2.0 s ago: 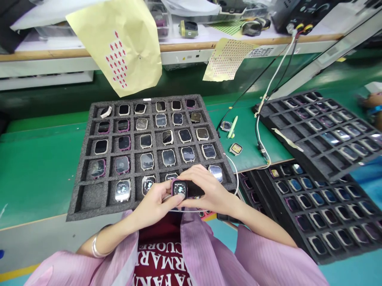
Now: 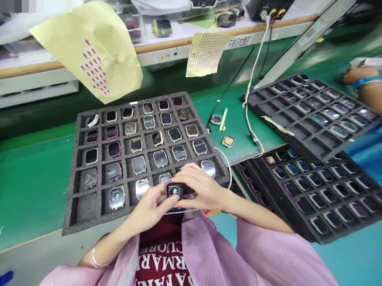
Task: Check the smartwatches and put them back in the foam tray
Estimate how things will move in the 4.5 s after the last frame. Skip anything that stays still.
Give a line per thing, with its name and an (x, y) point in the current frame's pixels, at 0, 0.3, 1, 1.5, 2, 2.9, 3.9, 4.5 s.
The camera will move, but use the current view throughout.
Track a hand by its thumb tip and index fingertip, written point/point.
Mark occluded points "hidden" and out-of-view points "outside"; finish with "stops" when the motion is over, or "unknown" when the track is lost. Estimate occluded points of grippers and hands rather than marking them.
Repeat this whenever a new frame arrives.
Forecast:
purple smartwatch: (174, 191) (171, 188) (162, 177) (161, 177) (166, 179) (162, 184) (176, 181) (191, 177)
left hand: (179, 196)/(181, 192) (177, 195)/(178, 191) (163, 176)/(165, 194) (163, 175)/(165, 190) (174, 191)/(175, 189) (168, 187)/(177, 187) (176, 187)/(183, 192) (163, 177)/(167, 190)
right hand: (173, 204)/(171, 185) (169, 200)/(167, 182) (166, 185)/(157, 165) (166, 187)/(156, 167) (169, 188)/(160, 167) (164, 194)/(157, 175) (179, 193)/(172, 172) (200, 186)/(191, 169)

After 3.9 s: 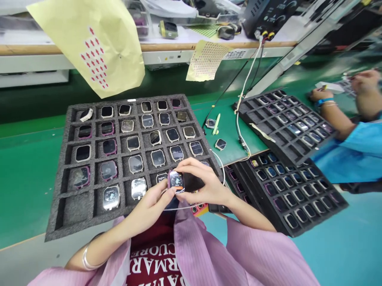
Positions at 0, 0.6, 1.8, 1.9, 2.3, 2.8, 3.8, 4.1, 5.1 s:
purple smartwatch: (176, 180) (188, 176) hidden hidden hidden hidden (187, 179) stops
silver smartwatch with dark face: (205, 164) (205, 164) (178, 181) (179, 180) (180, 181) (175, 184) (208, 169) (205, 167) (205, 167)
silver smartwatch with yellow face: (220, 145) (220, 145) (220, 145) (220, 145) (220, 145) (220, 145) (220, 145) (223, 145) (181, 179)
black watch charger with white cable: hidden (163, 177) hidden hidden hidden hidden (178, 182) (178, 183) hidden
left hand: (176, 186)/(182, 191) (164, 177)/(166, 189) (188, 187)/(185, 178) (187, 187)/(186, 178) (188, 188)/(188, 184) (183, 187)/(180, 191) (188, 194)/(186, 188) (188, 196)/(186, 188) (190, 198)/(188, 189)
right hand: (179, 192)/(174, 171) (197, 186)/(190, 169) (182, 184)/(175, 175) (183, 184)/(174, 174) (184, 187)/(174, 174) (178, 193)/(170, 174) (208, 178)/(205, 164) (220, 151)/(221, 143) (185, 187)/(177, 174)

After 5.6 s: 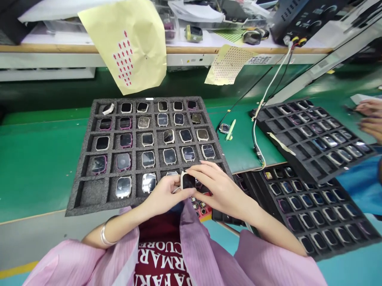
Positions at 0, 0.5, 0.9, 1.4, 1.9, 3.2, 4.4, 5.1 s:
silver smartwatch with yellow face: (188, 182) (185, 184) (186, 185) (187, 182) (186, 177) (182, 180) (185, 185) (181, 186)
left hand: (197, 189)/(193, 189) (194, 190)/(189, 193) (194, 190)/(190, 192) (190, 179)/(184, 196) (186, 174)/(182, 195) (185, 186)/(185, 190) (186, 193)/(179, 188) (181, 189)/(176, 187)
right hand: (191, 187)/(183, 174) (188, 192)/(183, 175) (188, 193)/(182, 176) (185, 196)/(183, 174) (184, 188)/(182, 166) (182, 195)/(179, 168) (184, 184)/(181, 173) (184, 196)/(178, 171)

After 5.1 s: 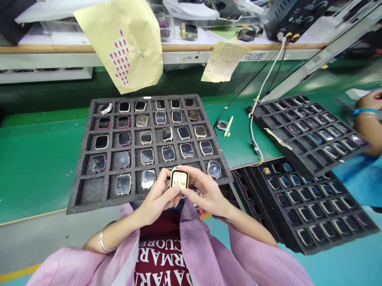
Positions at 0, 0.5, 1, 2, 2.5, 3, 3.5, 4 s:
silver smartwatch with yellow face: (180, 180) (189, 184) (315, 190) (161, 134) (150, 142) stops
left hand: (180, 183)/(175, 182) (189, 188)/(185, 188) (239, 193)/(242, 199) (123, 93)/(109, 84) (137, 90)/(140, 89) (136, 86)/(140, 82) (134, 90)/(140, 81) (135, 108)/(135, 95)
right hand: (183, 190)/(177, 166) (187, 198)/(185, 173) (317, 199)/(311, 175) (160, 144)/(158, 132) (142, 96)/(138, 91) (141, 88)/(135, 85) (141, 89)/(136, 87) (142, 103)/(142, 105)

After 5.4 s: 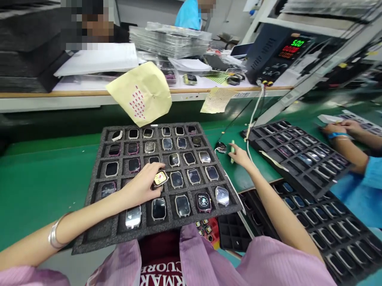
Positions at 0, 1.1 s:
light green pen: (232, 152) (189, 157)
left hand: (160, 186)/(166, 169) (165, 178)/(164, 169)
right hand: (226, 144)/(226, 144) (162, 167)/(165, 168)

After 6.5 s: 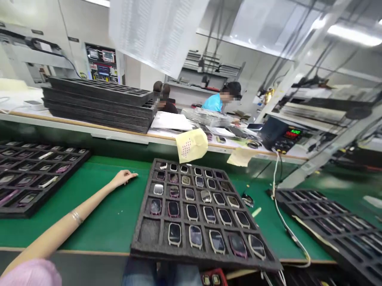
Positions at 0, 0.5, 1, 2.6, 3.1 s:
pink compartment tray: hidden hidden (122, 79) (122, 92) (122, 92)
dark gray foam tray of smartwatches: (196, 204) (196, 204) (196, 204) (191, 205) (184, 205)
left hand: (138, 174)/(131, 179) (135, 170)/(133, 175) (133, 166)/(131, 171) (149, 154)/(144, 148) (174, 234)/(166, 228)

